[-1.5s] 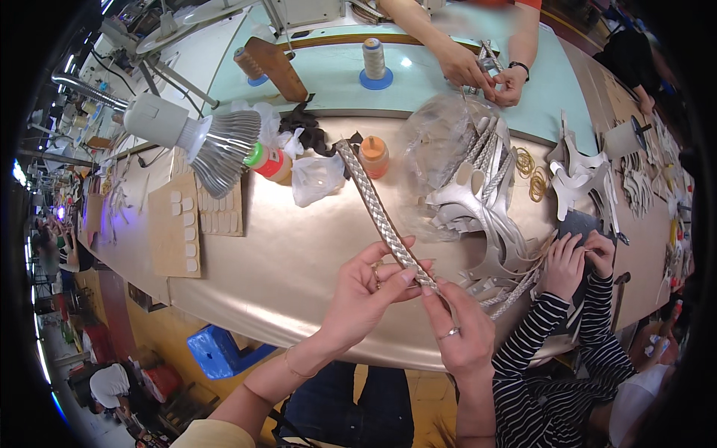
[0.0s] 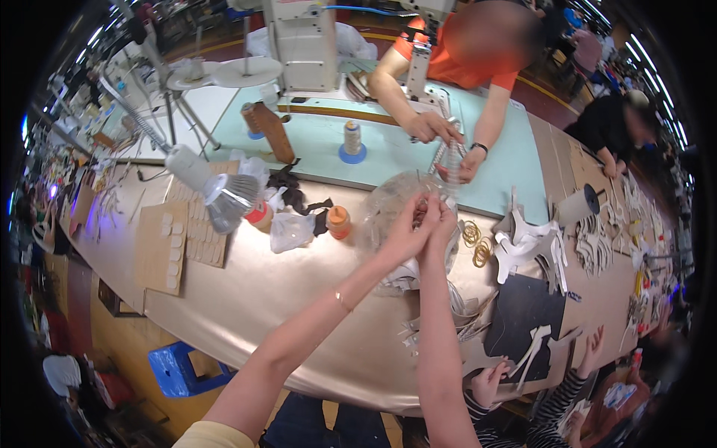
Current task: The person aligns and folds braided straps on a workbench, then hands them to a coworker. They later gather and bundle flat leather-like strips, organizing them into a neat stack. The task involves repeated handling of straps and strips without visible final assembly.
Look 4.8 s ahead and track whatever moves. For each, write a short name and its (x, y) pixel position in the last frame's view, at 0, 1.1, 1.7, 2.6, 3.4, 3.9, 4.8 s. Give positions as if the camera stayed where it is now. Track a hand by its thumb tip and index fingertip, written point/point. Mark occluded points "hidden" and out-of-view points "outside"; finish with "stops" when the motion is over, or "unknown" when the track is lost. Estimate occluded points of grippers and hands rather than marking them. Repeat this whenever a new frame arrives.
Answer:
left hand: (433, 217)/(417, 194) (125, 366)/(127, 359) (117, 332)/(116, 323) (98, 256)/(98, 240) (98, 261)/(99, 243) (99, 261)/(100, 243) (98, 251)/(99, 233)

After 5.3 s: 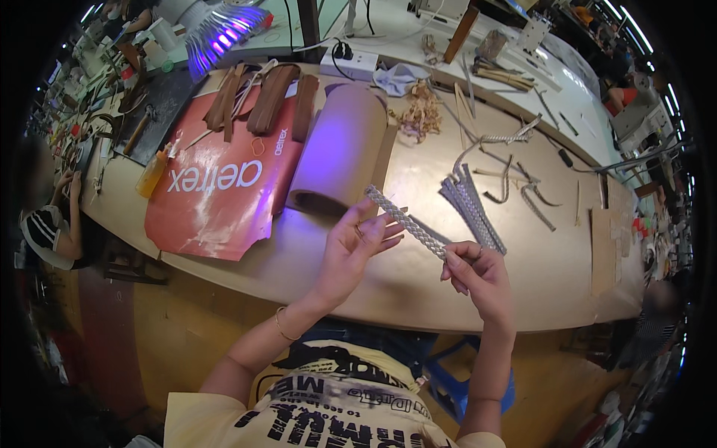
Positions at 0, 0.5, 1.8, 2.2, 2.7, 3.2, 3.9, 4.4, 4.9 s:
silver braided strap: (408, 223) (414, 263) (432, 260) stops
rubber-banded bundle of flat strips: (503, 76) (503, 76) (503, 76) (502, 76) (511, 72) (448, 241) (447, 169) (443, 177) (375, 199)
flat tan strip: hidden hidden hidden hidden hidden (489, 108) (468, 112) (510, 138) (460, 110)
left hand: (380, 225)/(381, 198) (378, 267)/(377, 233) (394, 301)/(393, 260) (387, 304)/(391, 269) (379, 303)/(384, 280) (440, 271)/(429, 216) (465, 160)/(448, 150) (446, 146)/(449, 161) (372, 172)/(385, 193)
right hand: (450, 253)/(441, 252) (448, 283)/(441, 267) (493, 107)/(496, 107) (509, 90)/(506, 73) (512, 78)/(513, 68) (448, 244)/(438, 235) (473, 136)/(472, 133) (508, 173)/(502, 167) (500, 191)/(507, 185)

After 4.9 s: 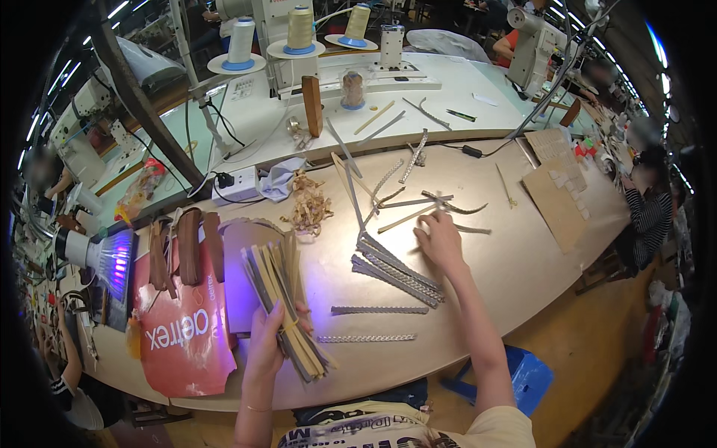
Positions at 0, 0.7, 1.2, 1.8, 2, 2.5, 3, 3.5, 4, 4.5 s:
rubber-banded bundle of flat strips: (288, 317) (307, 310) (305, 304) (292, 314) (290, 311) (294, 309) (305, 318) (308, 352) (322, 352) (304, 349)
pair of gray and tan strips: (410, 209) (416, 227) (358, 174) (340, 194) stops
left hand: (275, 297)/(298, 305) (310, 307)/(320, 301) (311, 298)/(320, 290) (295, 305)/(305, 300) (291, 303)/(306, 304) (304, 305)/(314, 299) (315, 313)/(326, 302) (307, 325)/(338, 327) (327, 336)/(347, 341) (300, 330)/(339, 332)
right hand: (417, 228)/(422, 218) (427, 228)/(420, 221) (360, 173)/(362, 175) (372, 187)/(377, 186) (356, 161)/(366, 165) (361, 151)/(369, 158) (336, 278)/(338, 271) (319, 285)/(312, 272) (380, 243)/(379, 244) (436, 227)/(426, 215)

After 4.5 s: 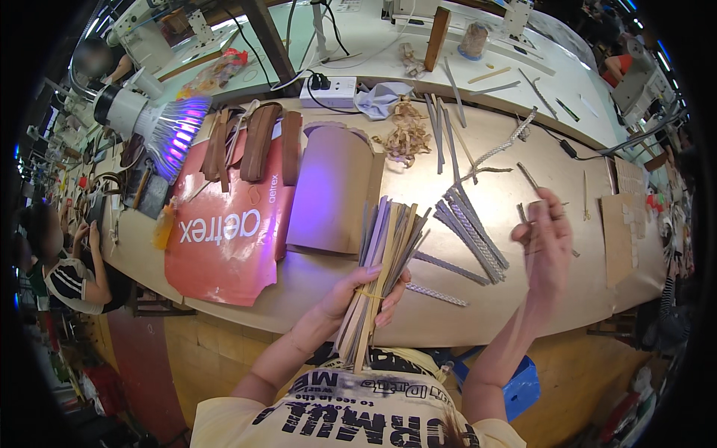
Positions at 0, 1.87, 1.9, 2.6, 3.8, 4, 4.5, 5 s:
rubber-banded bundle of flat strips: (375, 286) (385, 284) (388, 284) (379, 278) (387, 237) (388, 231) (383, 237) (395, 226)
flat gray strip: hidden (463, 268) (465, 267) (524, 283) stops
left hand: (372, 262)/(409, 277) (379, 253)/(413, 258) (377, 251)/(413, 256) (376, 251)/(417, 261) (375, 216)/(402, 215) (382, 213)/(401, 210) (383, 213)/(394, 213) (390, 220)/(406, 202)
right hand: (542, 207)/(534, 190) (493, 193)/(459, 181) (494, 195)/(461, 183) (451, 216)/(454, 184) (418, 311)/(439, 282) (426, 301)/(436, 279) (447, 284)/(435, 284) (450, 281)/(434, 284)

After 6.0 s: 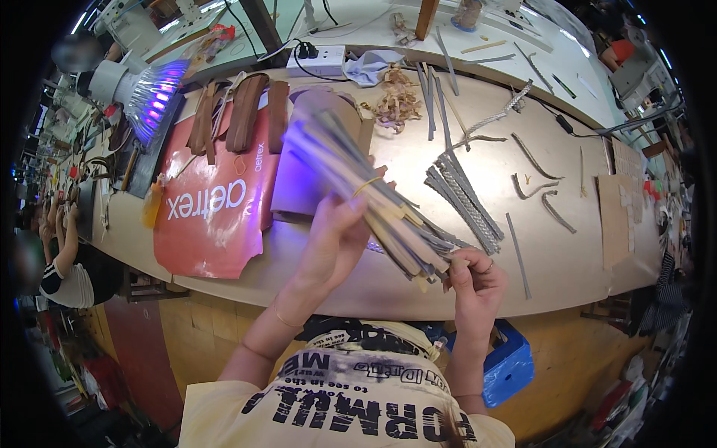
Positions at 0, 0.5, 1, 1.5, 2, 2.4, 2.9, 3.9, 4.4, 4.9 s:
rubber-banded bundle of flat strips: (367, 193) (363, 210) (361, 201) (354, 201) (348, 203) (319, 188) (304, 194) (277, 193) (262, 188) (318, 193)
pair of gray and tan strips: hidden hidden hidden hidden (400, 254) (430, 235) (434, 249) (398, 286) (531, 249) (519, 235)
left hand: (354, 187)/(362, 161) (351, 187)/(369, 184) (340, 178)/(362, 173) (337, 187)/(355, 177) (343, 195)/(353, 180) (305, 175)/(317, 167) (277, 177)/(300, 166) (250, 201)/(265, 156) (236, 184)/(253, 156) (297, 184)/(317, 160)
right hand: (450, 262)/(445, 260) (461, 257)/(444, 274) (443, 271)/(465, 255) (430, 266)/(444, 253) (429, 273)/(441, 266) (476, 249)/(470, 258) (485, 262)/(484, 264) (441, 308)/(448, 301) (551, 290)/(547, 288) (541, 282)/(541, 291)

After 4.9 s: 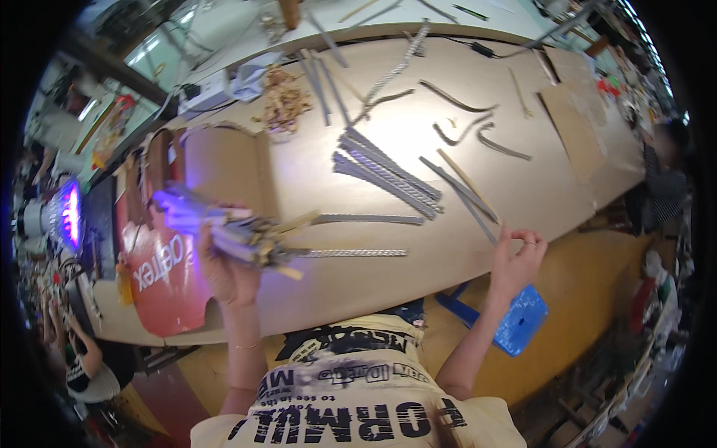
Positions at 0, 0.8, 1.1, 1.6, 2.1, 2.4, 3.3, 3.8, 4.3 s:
rubber-banded bundle of flat strips: (224, 230) (197, 257) (201, 241) (198, 236) (184, 227) (187, 222) (196, 219) (204, 222) (202, 232)
flat gray strip: hidden (310, 300) (474, 170) (438, 189) stops
left hand: (201, 230)/(213, 199) (188, 280)/(179, 207) (174, 253)/(179, 205) (182, 244)/(189, 199) (195, 235)/(182, 194) (186, 231)/(192, 197) (196, 212)/(200, 201) (185, 230)/(204, 202) (214, 235)/(211, 211)
right hand: (507, 226)/(510, 236) (365, 314)/(366, 310) (515, 210)/(511, 201) (341, 245)/(338, 221) (271, 210)/(266, 233) (277, 217)/(266, 240) (288, 221)/(286, 209) (281, 251)/(290, 217) (317, 241)/(327, 211)

